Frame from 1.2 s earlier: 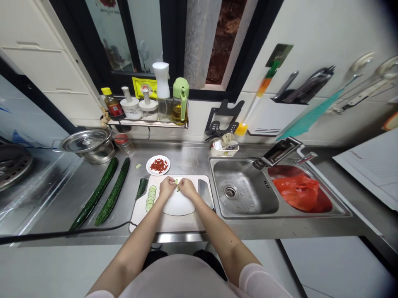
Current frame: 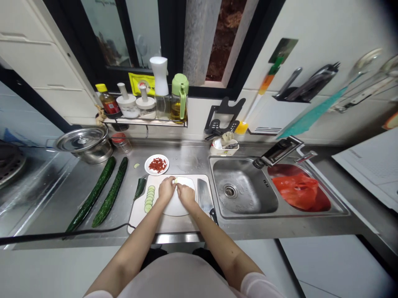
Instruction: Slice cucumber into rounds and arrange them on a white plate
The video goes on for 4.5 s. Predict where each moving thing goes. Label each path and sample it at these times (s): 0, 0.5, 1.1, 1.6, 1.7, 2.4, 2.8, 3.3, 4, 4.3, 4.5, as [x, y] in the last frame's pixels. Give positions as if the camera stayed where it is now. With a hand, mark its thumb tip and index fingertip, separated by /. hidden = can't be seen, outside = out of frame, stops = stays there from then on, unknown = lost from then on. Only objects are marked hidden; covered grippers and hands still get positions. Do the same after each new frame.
thin cucumber slice: [148, 209] [148, 209] [148, 209] [148, 209] [148, 209] [148, 209] [148, 209] [148, 209] [149, 208] [157, 206] [171, 206]
left hand: [174, 183]/[175, 179] [175, 183]/[175, 178] [174, 183]/[176, 178] [174, 183]/[176, 178] [174, 183]/[175, 179] [167, 188]/[165, 183] [155, 203]/[153, 200] [150, 209]/[144, 208] [153, 207]/[149, 205] [161, 205]/[158, 201] [171, 206]/[170, 202]
right hand: [179, 187]/[177, 185] [179, 187]/[178, 185] [179, 187]/[179, 186] [179, 190]/[178, 188] [179, 191]/[178, 189] [185, 202]/[184, 198] [188, 208]/[185, 204] [188, 209]/[184, 205] [189, 208]/[186, 204] [184, 205]/[181, 202] [176, 201]/[175, 198]

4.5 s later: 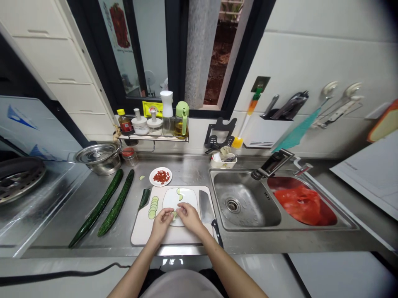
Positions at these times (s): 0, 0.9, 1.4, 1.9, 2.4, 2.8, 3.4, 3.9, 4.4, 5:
thin cucumber slice: [174, 214] [174, 206] [177, 198] [179, 199] [178, 197] [179, 192] stops
left hand: [174, 213]/[173, 210] [172, 200]/[176, 204] [179, 201]/[176, 194] [181, 202]/[179, 196] [178, 198]/[175, 196] [176, 195]/[175, 192] stops
right hand: [179, 209]/[177, 207] [180, 200]/[180, 202] [180, 200]/[181, 202] [181, 202]/[183, 203] [182, 198]/[184, 198] [184, 191]/[182, 191] [184, 190]/[182, 191] [183, 191]/[182, 190] [184, 190]/[184, 190] [185, 190]/[186, 190]

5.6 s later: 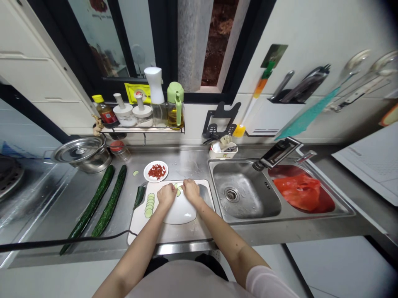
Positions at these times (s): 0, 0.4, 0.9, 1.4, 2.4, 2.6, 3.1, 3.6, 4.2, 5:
thin cucumber slice: [149, 214] [149, 214] [149, 214] [149, 214] [149, 214] [149, 214] [148, 214] [152, 209] [164, 207] [172, 200]
left hand: [175, 189]/[174, 190] [175, 189]/[174, 190] [174, 189]/[174, 191] [174, 189]/[174, 190] [151, 214]/[151, 213] [147, 215]/[145, 213] [146, 216]/[144, 218] [152, 207]/[150, 205] [162, 207]/[162, 200] [169, 197]/[171, 196]
right hand: [183, 185]/[184, 185] [183, 186]/[184, 185] [186, 184]/[186, 185] [190, 191]/[189, 192] [190, 217]/[187, 219] [188, 217]/[186, 220] [189, 218]/[186, 221] [187, 215]/[185, 216] [173, 202]/[170, 197] [175, 200]/[175, 201]

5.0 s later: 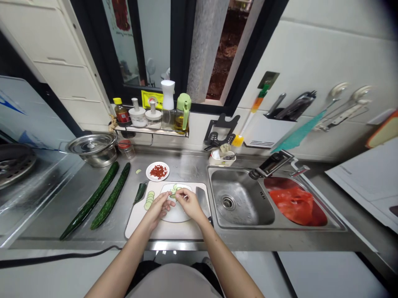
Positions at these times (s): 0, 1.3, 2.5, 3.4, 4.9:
thin cucumber slice: [173, 195] [179, 198] [187, 203] [187, 200] [187, 200]
left hand: [170, 192]/[172, 193] [181, 195]/[176, 186] [184, 202]/[187, 200] [186, 200]/[186, 198] [186, 199]/[186, 196]
right hand: [176, 194]/[176, 196] [182, 197]/[182, 200] [191, 209]/[188, 208] [190, 208]/[188, 203] [189, 206]/[188, 203]

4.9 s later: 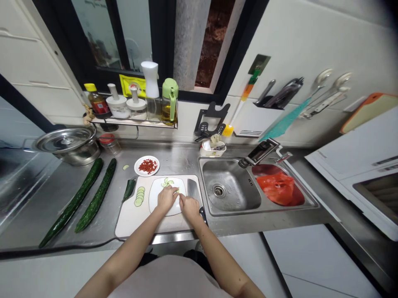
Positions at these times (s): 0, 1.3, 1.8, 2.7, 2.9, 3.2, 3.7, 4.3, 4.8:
thin cucumber slice: [138, 203] [138, 203] [138, 203] [138, 203] [138, 202] [138, 201] [143, 199] [163, 194] [164, 192]
left hand: [178, 192]/[178, 189] [177, 192]/[177, 190] [166, 194]/[166, 192] [137, 202]/[132, 203] [139, 202]/[133, 202] [139, 202]/[134, 201] [144, 198]/[141, 197] [162, 193]/[160, 191] [163, 192]/[162, 184]
right hand: [181, 198]/[181, 195] [185, 198]/[183, 195] [184, 199]/[182, 196] [185, 203]/[182, 199] [186, 204]/[183, 200] [186, 204]/[183, 200] [182, 201]/[179, 199] [167, 190]/[166, 193] [168, 191]/[168, 194]

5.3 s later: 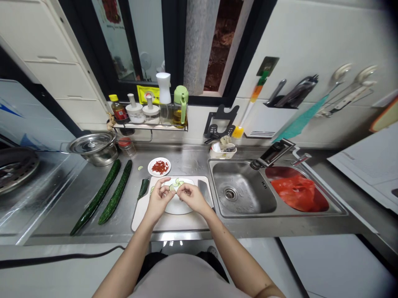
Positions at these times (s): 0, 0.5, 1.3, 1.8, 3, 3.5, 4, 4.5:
thin cucumber slice: [173, 189] [175, 189] [183, 189] [187, 190] [189, 192] stops
left hand: [176, 191]/[170, 178] [177, 190]/[174, 180] [181, 190]/[179, 189] [185, 192]/[184, 191] [187, 193]/[187, 193] stops
right hand: [178, 192]/[178, 194] [178, 192]/[179, 194] [186, 188]/[185, 189] [191, 189]/[189, 189] [193, 190]/[192, 190] [198, 186]/[197, 185] [197, 190]/[197, 189] [197, 190]/[197, 189]

